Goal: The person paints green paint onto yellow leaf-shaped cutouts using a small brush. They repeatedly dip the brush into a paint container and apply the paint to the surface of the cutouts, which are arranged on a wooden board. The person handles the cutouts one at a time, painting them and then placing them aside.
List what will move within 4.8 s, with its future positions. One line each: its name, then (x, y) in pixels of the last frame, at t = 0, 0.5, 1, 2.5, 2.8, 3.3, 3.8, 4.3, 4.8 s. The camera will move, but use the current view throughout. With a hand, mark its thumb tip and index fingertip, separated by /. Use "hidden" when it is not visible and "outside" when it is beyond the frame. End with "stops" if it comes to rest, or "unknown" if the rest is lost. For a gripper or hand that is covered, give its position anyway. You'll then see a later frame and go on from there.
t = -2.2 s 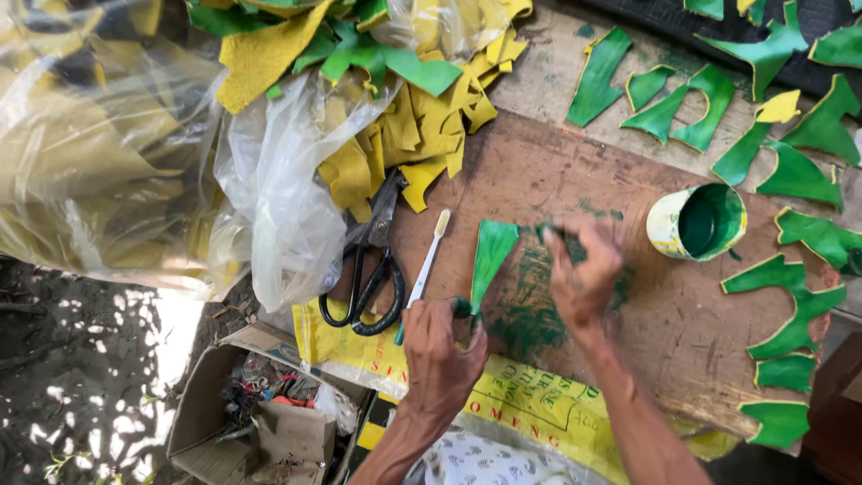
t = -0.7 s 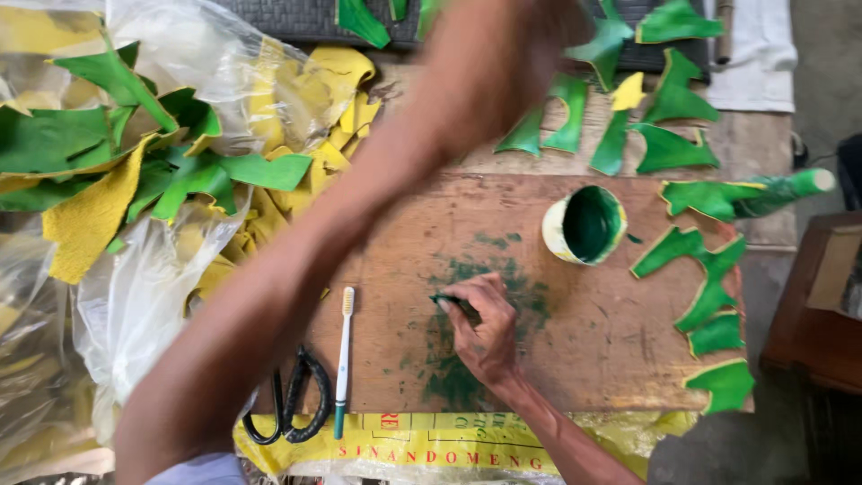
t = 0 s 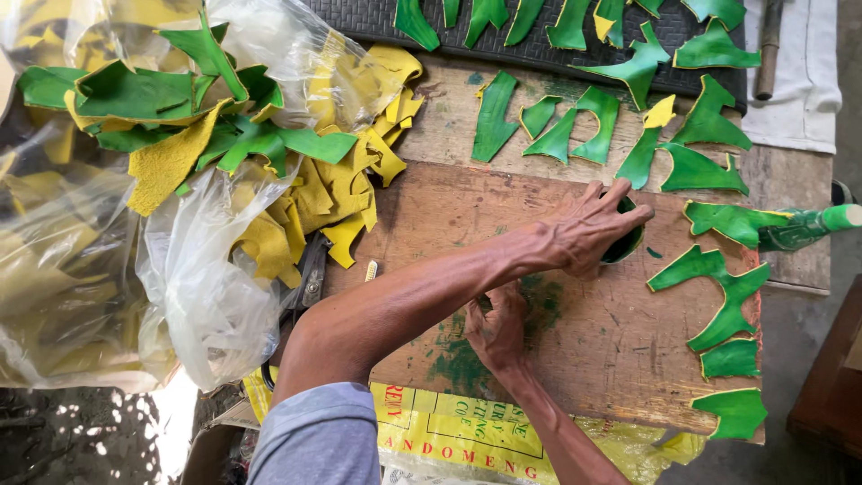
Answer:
paint cup with green paint: (613, 232) (515, 126) (466, 109) (447, 101) stops
small green-stained paint dauber: (481, 303) (461, 281) (460, 274) (464, 267) (491, 248) (485, 267) (515, 269) (465, 148) (462, 125)
long green scalloped leather cutout: (318, 143) (318, 143) (318, 143) (334, 123) (342, 120) (444, 248) (457, 228) (455, 271) (453, 267)
left hand: (586, 260)/(653, 210) (500, 167)/(538, 102) (441, 140)/(474, 79) (309, 162)/(307, 151) (299, 178)/(301, 165) (379, 262)/(387, 232) (406, 234)/(398, 237) (422, 320)/(416, 310) (418, 315)/(412, 303)
right hand: (469, 289)/(474, 274) (459, 282)/(463, 274) (460, 279)/(465, 269) (464, 268)/(468, 260) (493, 252)/(495, 244) (491, 269)/(491, 259) (523, 271)/(522, 259) (464, 156)/(460, 142) (454, 127)/(450, 123)

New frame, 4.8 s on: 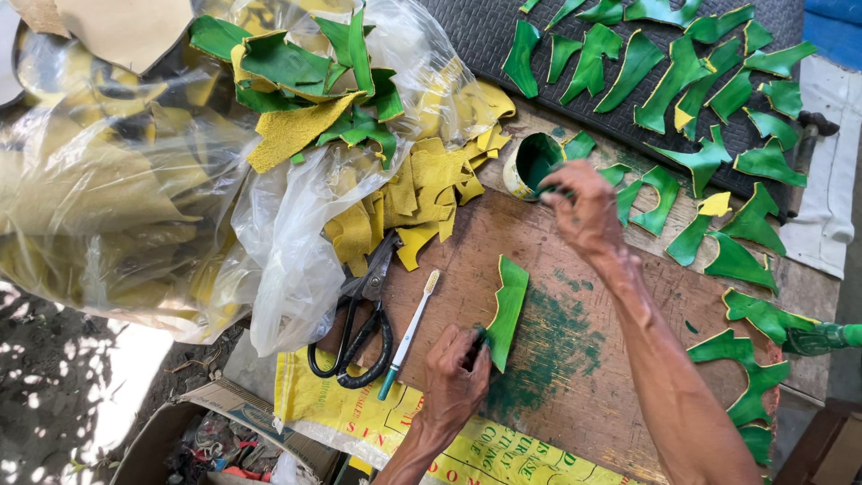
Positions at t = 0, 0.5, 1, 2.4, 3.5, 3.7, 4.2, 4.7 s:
small green-stained paint dauber: (552, 191) (538, 162) (542, 159) (509, 366) (498, 336) (502, 333) (540, 340) (520, 350)
left hand: (483, 346)/(482, 334) (481, 344)/(479, 333) (477, 348)/(479, 336) (472, 382)/(473, 341) (478, 386)/(472, 345) (478, 386)/(471, 345) (485, 388)/(475, 343) (506, 383)/(496, 333)
right hand: (544, 190)/(542, 186) (542, 177)/(534, 163) (543, 164)/(536, 153) (504, 366)/(508, 355) (485, 349)/(487, 342) (487, 343)/(491, 338) (537, 338)/(542, 333) (514, 355)/(519, 345)

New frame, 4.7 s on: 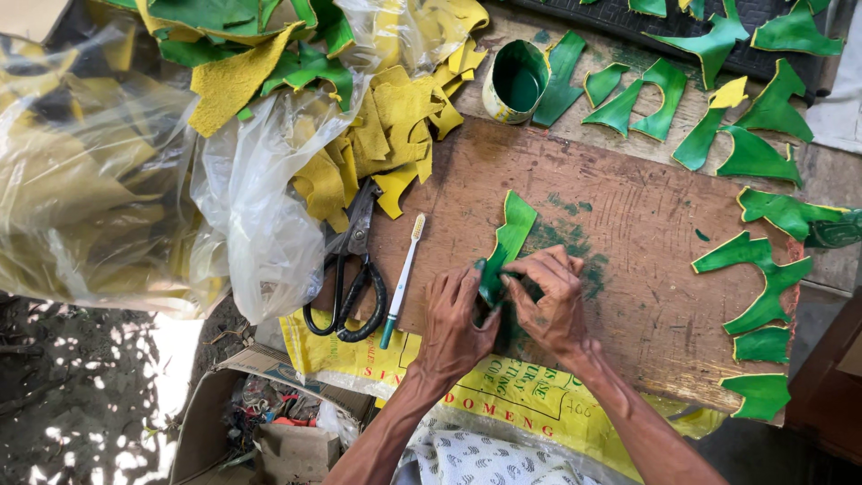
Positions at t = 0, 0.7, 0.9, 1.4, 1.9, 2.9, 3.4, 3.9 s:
small green-stained paint dauber: (510, 275) (533, 203) (528, 215) (528, 216) (557, 210) (591, 238) (575, 222) (522, 265)
long green scalloped leather cutout: (506, 242) (506, 249) (503, 250) (508, 252) (513, 247) (549, 225) (547, 231) (554, 219)
left hand: (499, 310)/(480, 261) (496, 301)/(476, 258) (493, 300)/(476, 260) (497, 298)/(481, 260) (497, 297)/(482, 261) (517, 279)/(517, 240) (510, 258)/(512, 235) (502, 252)/(504, 229)
right hand: (505, 281)/(508, 270) (515, 223)/(519, 222) (521, 211)/(523, 213) (529, 200)/(534, 200) (542, 214)/(545, 215) (584, 240)/(586, 237) (553, 231)/(556, 231) (528, 269)/(521, 267)

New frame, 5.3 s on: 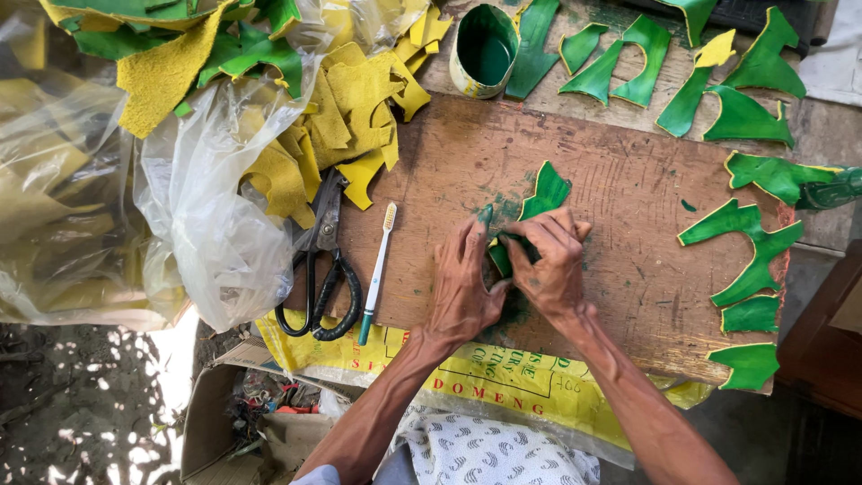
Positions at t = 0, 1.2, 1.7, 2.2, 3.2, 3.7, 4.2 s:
small green-stained paint dauber: (509, 238) (577, 179) (587, 191) (592, 190) (585, 156) (571, 166) (558, 158)
long green scalloped leather cutout: (539, 202) (538, 238) (535, 234) (536, 235) outside outside outside
bright green pronged leather cutout: (250, 57) (250, 57) (250, 57) (250, 57) (250, 57) (310, 47) (390, 34)
left hand: (502, 285)/(483, 216) (498, 287)/(483, 234) (498, 289)/(487, 240) (506, 289)/(492, 240) outside outside (357, 117)/(371, 104)
right hand: (505, 241)/(509, 231) (562, 188)/(563, 190) (571, 201)/(573, 208) (598, 182)/(600, 183) (584, 155)/(594, 149) (571, 165)/(578, 165) (558, 159)/(565, 156)

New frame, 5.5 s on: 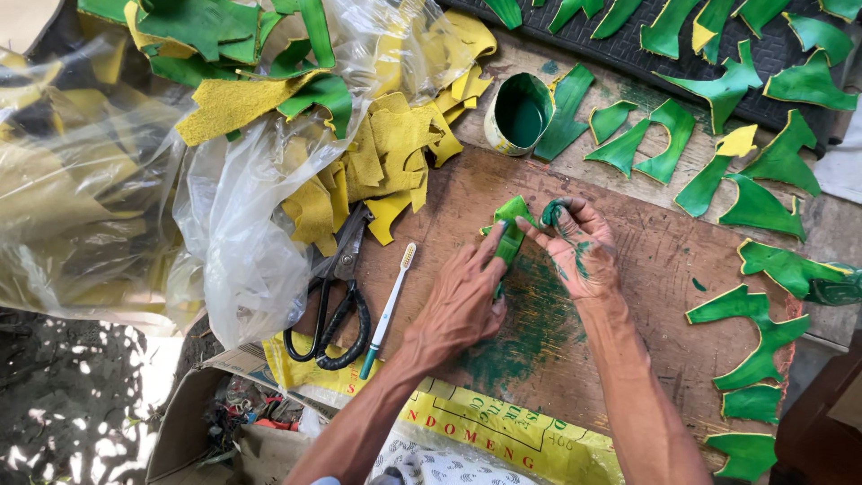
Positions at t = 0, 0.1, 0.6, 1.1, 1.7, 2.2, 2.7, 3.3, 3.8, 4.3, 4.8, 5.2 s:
small green-stained paint dauber: (554, 213) (553, 212) (540, 191) (579, 150) (527, 111) (539, 107) (526, 116) (570, 155) (507, 287) (504, 321) (483, 336) (568, 295)
bright green pronged leather cutout: (509, 232) (507, 229) (516, 228) (523, 227) (522, 221) (523, 221) (515, 244) (511, 258) (504, 264) (504, 272) (505, 264) (491, 286)
left hand: (496, 303)/(495, 272) (494, 302)/(494, 273) (497, 292)/(497, 274) (497, 278)/(496, 270) (498, 281)/(501, 269) (494, 283)/(500, 267) (483, 310)/(495, 295) (476, 299)/(505, 252) (465, 305)/(498, 235) (478, 313)/(496, 232) (456, 297)/(499, 229) (503, 347)/(469, 284)
right hand: (564, 219)/(564, 205) (569, 224)/(562, 208) (539, 194)/(542, 183) (570, 152)/(577, 138) (532, 119)/(525, 108) (534, 121)/(535, 110) (528, 113)/(523, 109) (563, 155)/(567, 156) (501, 291)/(502, 285) (493, 322)/(495, 318) (479, 336)/(480, 331) (566, 297)/(569, 292)

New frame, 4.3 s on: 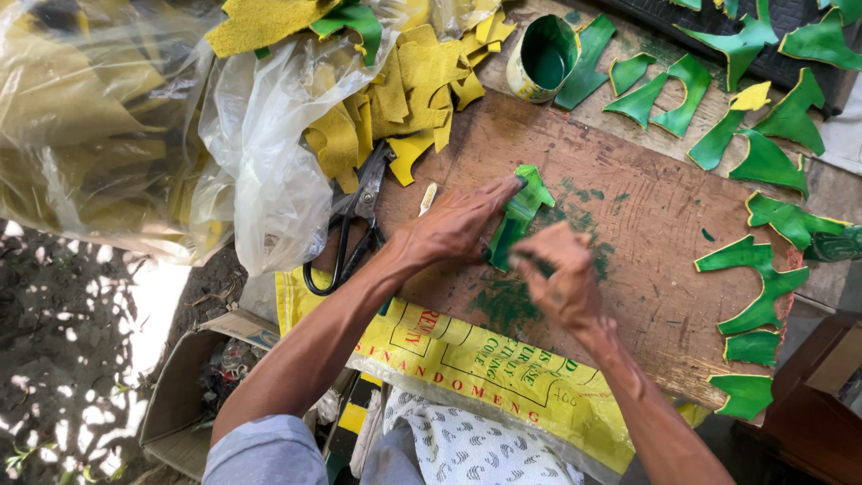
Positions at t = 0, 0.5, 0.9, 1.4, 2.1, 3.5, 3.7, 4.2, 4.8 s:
small green-stained paint dauber: (520, 259) (501, 270) (586, 226) (495, 264) (507, 264) (572, 249) (576, 238) (585, 230) (570, 252)
bright green pronged leather cutout: (519, 216) (518, 210) (512, 216) (501, 231) (508, 242) (529, 253) (538, 248) (554, 249) (531, 245)
left hand: (492, 255)/(514, 174) (470, 243)/(515, 174) (523, 277)/(494, 210) (486, 281)/(469, 244) (492, 289)/(472, 255) (491, 305)/(500, 245) (552, 272)/(532, 211) (558, 278)/(555, 213) (554, 276)/(562, 214)
right hand: (509, 260)/(511, 255) (497, 270)/(498, 266) (584, 227)/(587, 223) (490, 264)/(491, 255) (499, 263)/(503, 259) (574, 246)/(576, 237) (579, 239)/(579, 229) (590, 232)/(591, 223) (575, 254)/(573, 248)

